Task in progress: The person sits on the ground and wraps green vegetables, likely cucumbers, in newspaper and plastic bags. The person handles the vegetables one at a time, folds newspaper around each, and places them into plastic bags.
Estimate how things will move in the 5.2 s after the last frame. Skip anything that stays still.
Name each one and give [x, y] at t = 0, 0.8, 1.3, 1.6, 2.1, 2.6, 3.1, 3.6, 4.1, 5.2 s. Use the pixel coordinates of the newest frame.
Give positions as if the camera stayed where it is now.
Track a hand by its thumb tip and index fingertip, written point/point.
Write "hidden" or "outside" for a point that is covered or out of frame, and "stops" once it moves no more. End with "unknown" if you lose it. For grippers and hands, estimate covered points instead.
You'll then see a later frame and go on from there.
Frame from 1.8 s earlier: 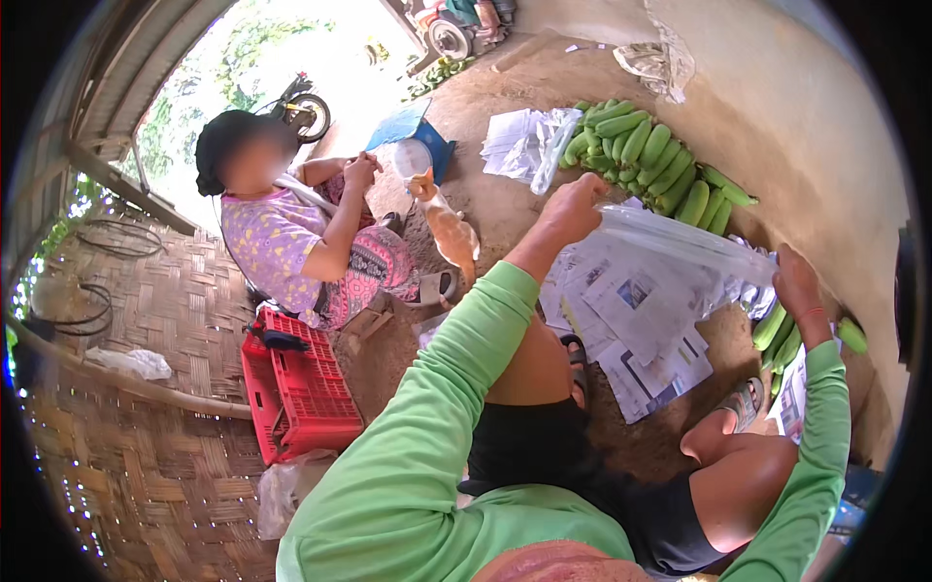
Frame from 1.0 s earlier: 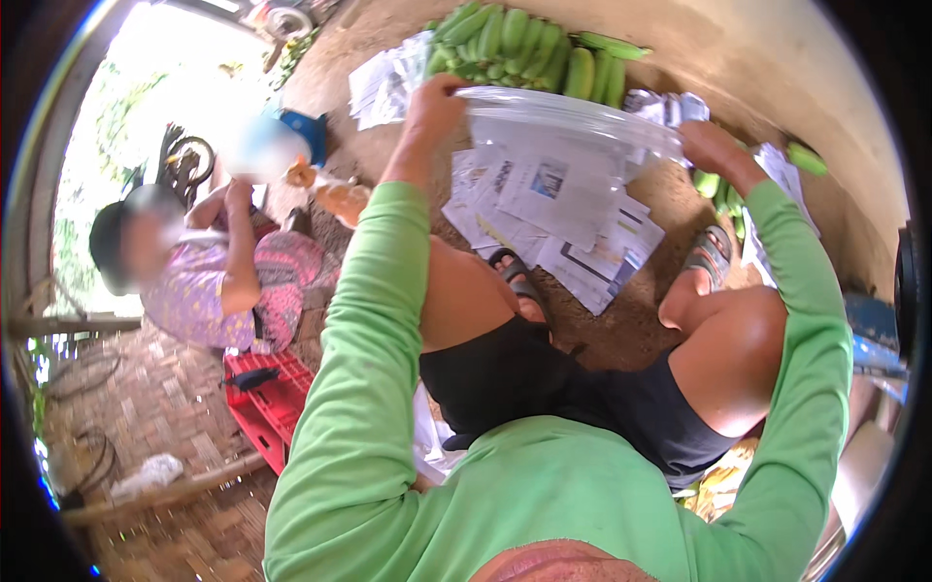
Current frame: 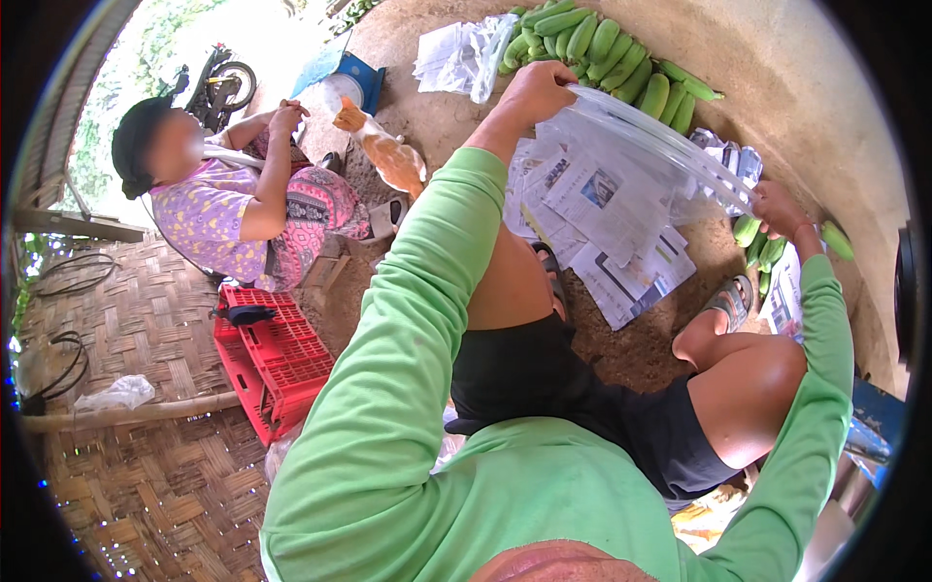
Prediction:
clear plastic bag with rolled rim: [652, 154] [653, 159] [645, 158] [646, 153] hidden hidden hidden [663, 183] [656, 169] [654, 167]
left hand: [572, 97]/[572, 81] [574, 102]/[573, 84] [564, 103]/[565, 87] [568, 98]/[566, 84] [565, 88]/[565, 79] [561, 79]/[562, 74] [558, 83]/[566, 74] [556, 96]/[558, 86] [582, 114]/[584, 100] [582, 111]/[581, 96]
right hand: [756, 208]/[750, 202] [757, 216]/[751, 210] [753, 216]/[746, 209] [748, 206]/[758, 213] [748, 207]/[750, 215] [745, 206]/[747, 212] [745, 211]/[744, 211] [743, 207]/[746, 214] [763, 230]/[755, 221] [762, 225]/[756, 221]

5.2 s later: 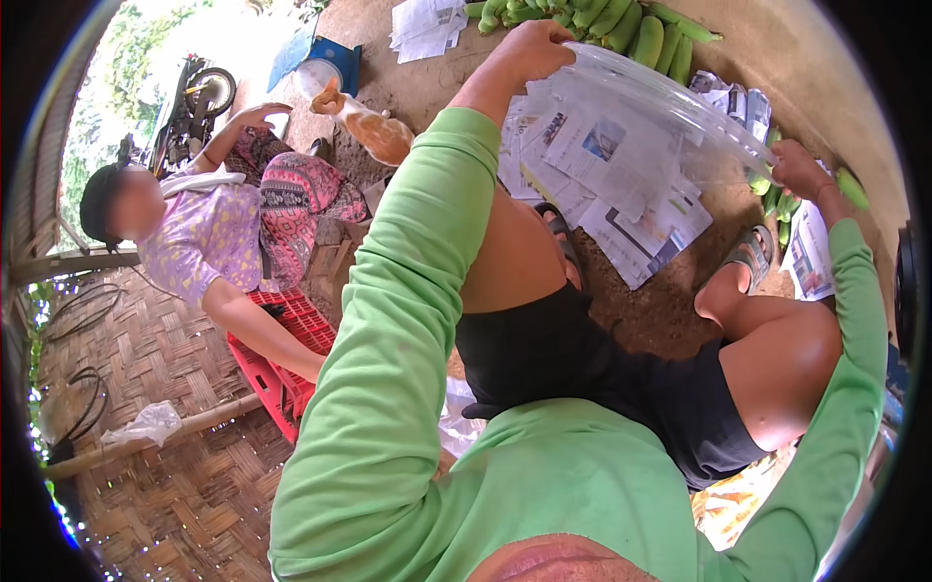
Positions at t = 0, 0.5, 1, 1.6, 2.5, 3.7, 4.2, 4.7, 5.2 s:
left hand: [572, 59]/[569, 43] [571, 59]/[567, 41] [570, 62]/[572, 47] [567, 60]/[571, 44] [566, 82]/[560, 70] [560, 57]/[559, 47] [542, 46]/[547, 36] stops
right hand: [779, 173]/[773, 168] [780, 173]/[771, 166] [779, 174]/[770, 167] [778, 173]/[770, 168] [772, 170]/[763, 164] [769, 151]/[768, 146] [766, 140]/[765, 131] [768, 145]/[768, 139] [764, 145]/[766, 142]

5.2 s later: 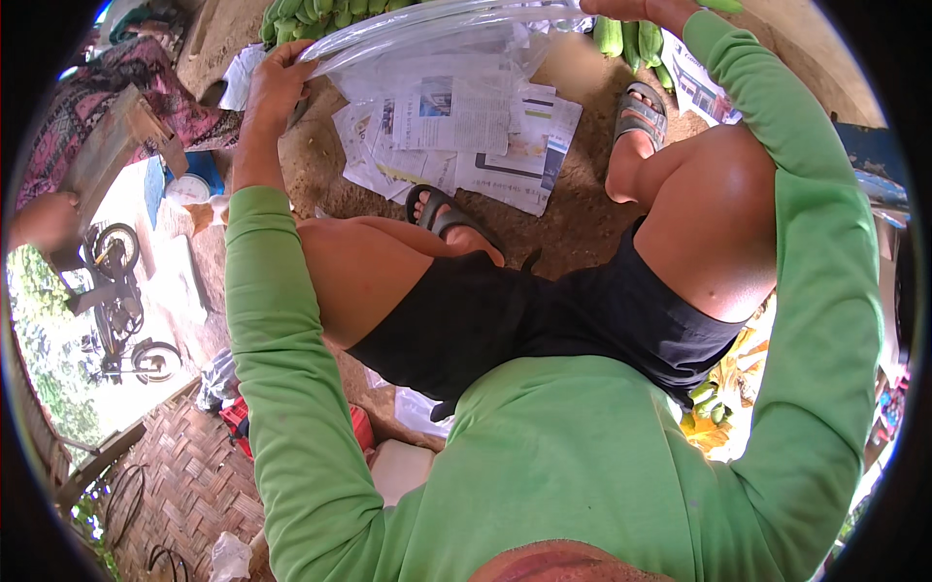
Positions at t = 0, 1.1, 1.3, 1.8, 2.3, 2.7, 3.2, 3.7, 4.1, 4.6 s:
left hand: [315, 60]/[314, 45] [330, 56]/[327, 41] [320, 64]/[315, 50] [340, 53]/[342, 37] [330, 52]/[322, 40] [323, 60]/[320, 42] [336, 74]/[331, 48] [341, 75]/[335, 46] [366, 82]/[361, 49] [342, 42]/[339, 57]
right hand: [581, 6]/[584, 2] [598, 1]/outside [584, 5]/outside [601, 5]/[596, 4] [571, 5]/[582, 5] [568, 14]/[572, 9] [570, 11]/[576, 9] [572, 9]/[576, 6] [581, 8]/[580, 4] [548, 10]/[562, 15]

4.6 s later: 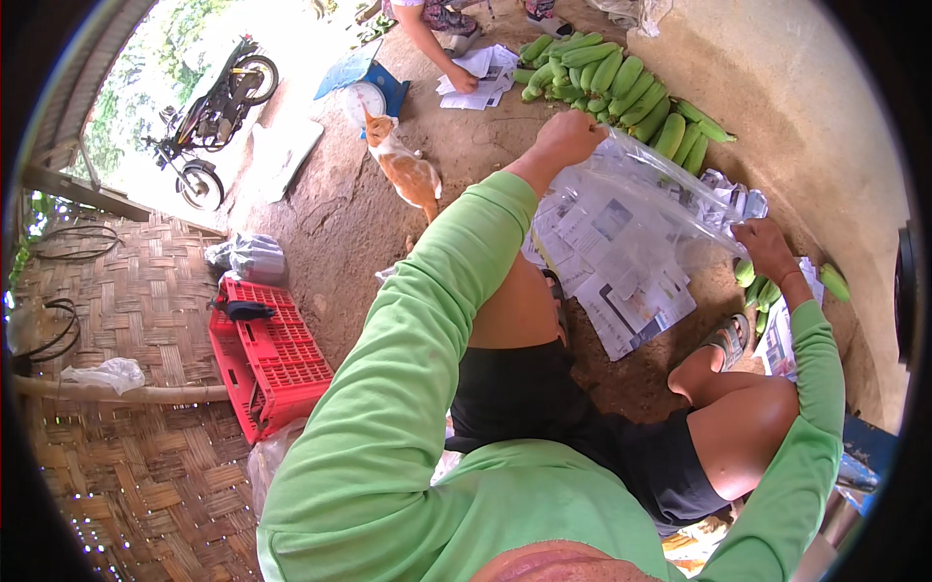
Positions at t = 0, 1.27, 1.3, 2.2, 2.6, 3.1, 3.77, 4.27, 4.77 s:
clear plastic bag with rolled rim: [658, 196] [659, 197] [658, 197] [656, 222] [653, 200] [634, 148] [648, 177] [631, 180] [733, 202]
left hand: [606, 136]/[591, 140] [604, 144]/[587, 147] [604, 145]/[587, 148] [586, 182]/[586, 163] [573, 133]/[576, 117] [519, 77]/[530, 62] [567, 101]/[568, 92] [555, 83]/[559, 73] [561, 58]/[575, 68]
right hand: [734, 231]/[738, 239] [736, 237]/[746, 244] [735, 239]/[745, 244] [731, 260]/[737, 265] [735, 246]/[740, 244] [735, 204]/[735, 205] [778, 210]/[782, 191] [755, 206]/[766, 200] [830, 157]/[816, 163]

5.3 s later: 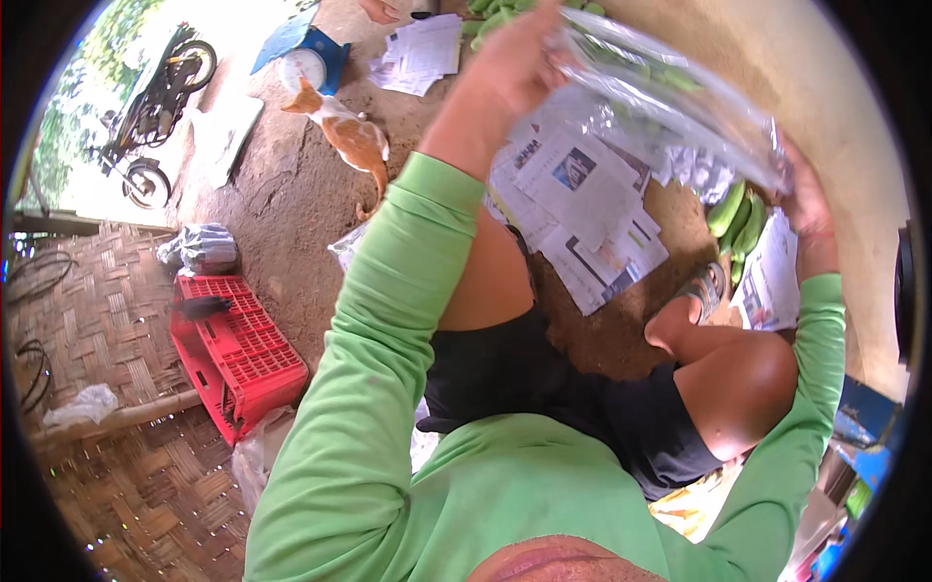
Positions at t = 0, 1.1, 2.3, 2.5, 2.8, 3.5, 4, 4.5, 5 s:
clear plastic bag with rolled rim: [667, 105] [693, 105] [662, 108] [622, 155] [563, 176] [573, 169] [600, 143] [577, 148] [583, 143]
left hand: [564, 11]/[569, 18] [579, 16]/[589, 15] [537, 20]/[544, 8] [523, 85]/[532, 73] [491, 110]/[499, 102] [526, 97]/[540, 101] [531, 86]/[544, 74] [538, 96]/[554, 88] [545, 88]/[561, 78]
right hand: [781, 129]/[765, 135] [817, 168]/[803, 155] [760, 169]/[760, 179] [694, 240]/[704, 247] [693, 231]/[701, 229] [723, 236]/[727, 233] stops

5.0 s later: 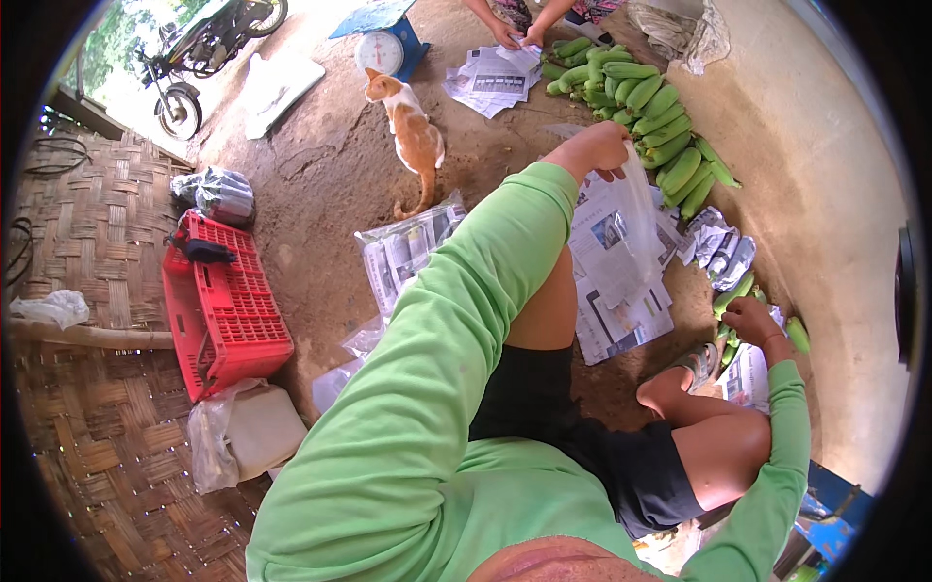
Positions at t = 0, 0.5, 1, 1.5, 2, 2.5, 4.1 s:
clear plastic bag with rolled rim: [636, 211] [645, 212] [662, 166] [713, 212] [730, 303] [740, 313] [708, 303]
clear plastic bag with rolled rim: hidden hidden [439, 322] [439, 322] [439, 322] [439, 322] [487, 53]
left hand: [620, 153]/[634, 147] [633, 158]/[644, 154] [733, 212]/[734, 209] [779, 256]/[777, 237] [749, 248]/[751, 240] [383, 276]/[374, 265] [449, 54]/[446, 37]
right hand: [727, 320]/[730, 318] [725, 316]/[728, 314] [752, 257]/[756, 239] [760, 266]/[760, 260] [768, 269]/[766, 278] [766, 288]/[762, 300] [741, 297]/[745, 300]

